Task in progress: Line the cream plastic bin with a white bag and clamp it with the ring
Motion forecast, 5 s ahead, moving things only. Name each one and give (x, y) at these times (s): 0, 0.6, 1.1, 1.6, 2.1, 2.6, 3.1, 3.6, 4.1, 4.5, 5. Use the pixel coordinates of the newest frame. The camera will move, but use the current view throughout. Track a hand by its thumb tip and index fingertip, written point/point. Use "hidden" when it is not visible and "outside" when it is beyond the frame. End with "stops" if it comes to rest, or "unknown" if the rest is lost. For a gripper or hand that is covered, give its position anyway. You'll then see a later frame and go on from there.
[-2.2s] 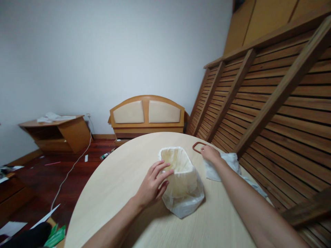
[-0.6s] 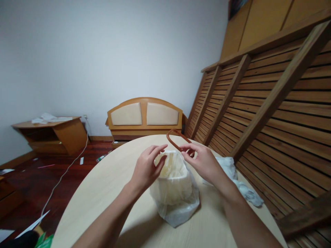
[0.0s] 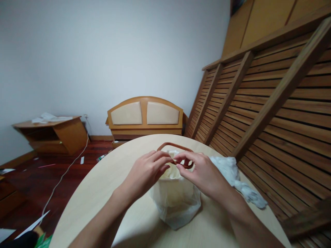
brown plastic ring: (175, 154) (171, 145) (172, 145) (171, 146) (170, 146) (171, 148) (171, 154) (169, 162) (168, 166) stops
left hand: (169, 165)/(175, 161) (155, 146)/(157, 145) (156, 148)/(160, 144) (155, 148)/(160, 144) (154, 149)/(158, 145) (154, 150)/(159, 147) (153, 154)/(159, 152) (152, 161)/(160, 158) (153, 159)/(160, 160) (158, 157)/(161, 157) (157, 158)/(163, 154)
right hand: (179, 164)/(172, 162) (191, 144)/(186, 139) (187, 146)/(185, 141) (186, 147)/(183, 143) (187, 145)/(183, 143) (187, 148)/(183, 148) (188, 156)/(181, 155) (186, 171)/(178, 163) (182, 186)/(174, 157) (179, 182)/(174, 158) (176, 184)/(174, 158)

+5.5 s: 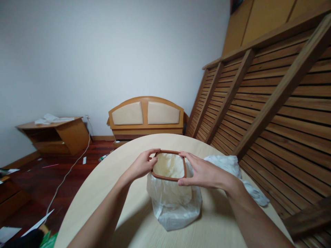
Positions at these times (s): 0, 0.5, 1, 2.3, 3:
cream plastic bin: (171, 182) (171, 182) (171, 182) (171, 182) (174, 199)
white plastic bag: (174, 196) (174, 196) (174, 196) (174, 196) (178, 213)
left hand: (158, 158)/(163, 150) (157, 161)/(164, 151) (171, 172)/(170, 151) (172, 180)/(173, 154) (162, 168)/(163, 154)
right hand: (179, 185)/(175, 155) (177, 182)/(176, 152) (172, 179)/(173, 151) (172, 183)/(171, 152) (173, 175)/(174, 153)

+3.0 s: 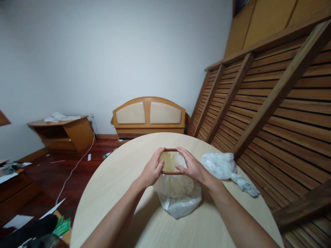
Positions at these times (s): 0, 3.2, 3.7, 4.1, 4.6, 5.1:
brown plastic ring: (173, 161) (172, 149) (183, 127) (193, 129) (199, 132) (201, 133)
cream plastic bin: (174, 177) (169, 160) (180, 138) (190, 138) (195, 140) (199, 141)
white plastic bag: (177, 189) (171, 171) (179, 146) (189, 144) (193, 144) (195, 145)
left hand: (164, 160)/(165, 149) (169, 179)/(161, 163) (167, 176)/(160, 164) (167, 177)/(162, 168) (167, 178)/(164, 172) (167, 179)/(163, 171)
right hand: (174, 166)/(175, 148) (176, 159)/(172, 158) (188, 135)/(186, 134) (198, 136)/(196, 135) (205, 138)/(204, 137) (203, 141)/(202, 137)

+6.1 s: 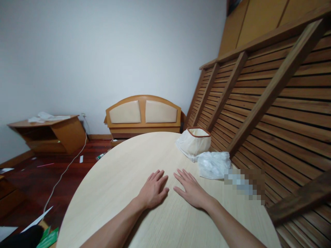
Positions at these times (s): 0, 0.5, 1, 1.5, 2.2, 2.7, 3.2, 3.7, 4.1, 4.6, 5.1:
brown plastic ring: (199, 132) (199, 132) (199, 132) (198, 137) (168, 164) (181, 174) (181, 173) (184, 172) (189, 166) (194, 175) (194, 175)
cream plastic bin: (197, 142) (197, 142) (197, 142) (195, 142) (158, 165) (168, 172) (168, 172) (168, 171) (154, 162) (146, 161) (172, 173)
white plastic bag: (193, 146) (193, 146) (193, 146) (191, 146) (151, 168) (158, 168) (158, 168) (159, 169) (152, 168) (155, 169) (177, 173)
left hand: (167, 190)/(168, 177) (166, 189)/(168, 177) (167, 189)/(168, 177) (167, 190)/(166, 173) (158, 183)/(149, 160) (166, 187)/(164, 169) (167, 187)/(163, 169) (167, 186)/(161, 166) (155, 173)/(135, 155) (151, 171)/(134, 160) (167, 192)/(154, 165)

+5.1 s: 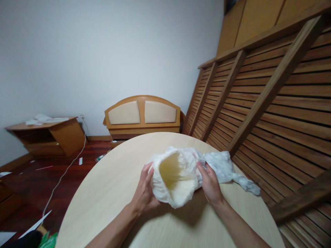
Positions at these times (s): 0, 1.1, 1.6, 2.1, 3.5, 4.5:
cream plastic bin: (172, 176) (159, 167) (168, 151) stops
white plastic bag: (177, 175) (162, 176) (166, 168) (167, 171) (167, 163) (163, 161)
left hand: (167, 194)/(154, 167) (155, 177)/(142, 160) (165, 189)/(155, 167) (143, 169)/(145, 166) (135, 163)/(139, 163) (144, 166)/(146, 168)
right hand: (197, 161)/(191, 156) (177, 209)/(168, 211) (189, 172)/(181, 165) (192, 179)/(187, 177) (197, 171)/(191, 159) (188, 176)/(183, 167)

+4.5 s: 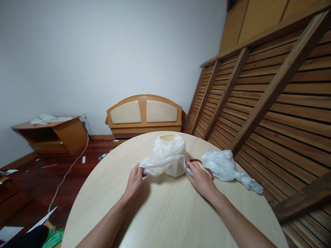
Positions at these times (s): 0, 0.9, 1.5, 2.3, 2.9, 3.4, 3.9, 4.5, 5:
cream plastic bin: (169, 151) (169, 151) (169, 151) (169, 151) (178, 158) (175, 158) (176, 157) (172, 152) (171, 152)
white plastic bag: (165, 159) (168, 155) (170, 156) (166, 171) (173, 181) (166, 181) (131, 174) (129, 182) (124, 182)
left hand: (147, 164)/(149, 167) (127, 162)/(128, 153) (127, 164)/(127, 155) (165, 179)/(163, 178) (166, 199)/(170, 193) (163, 185)/(160, 170) (127, 161)/(127, 160) (141, 175)/(138, 160) (144, 178)/(141, 165)
right hand: (191, 175)/(185, 165) (207, 161)/(213, 165) (208, 169)/(215, 168) (168, 219)/(162, 214) (177, 185)/(169, 169) (177, 193)/(171, 180) (183, 176)/(171, 172) (177, 169)/(167, 159) (184, 166)/(173, 157)

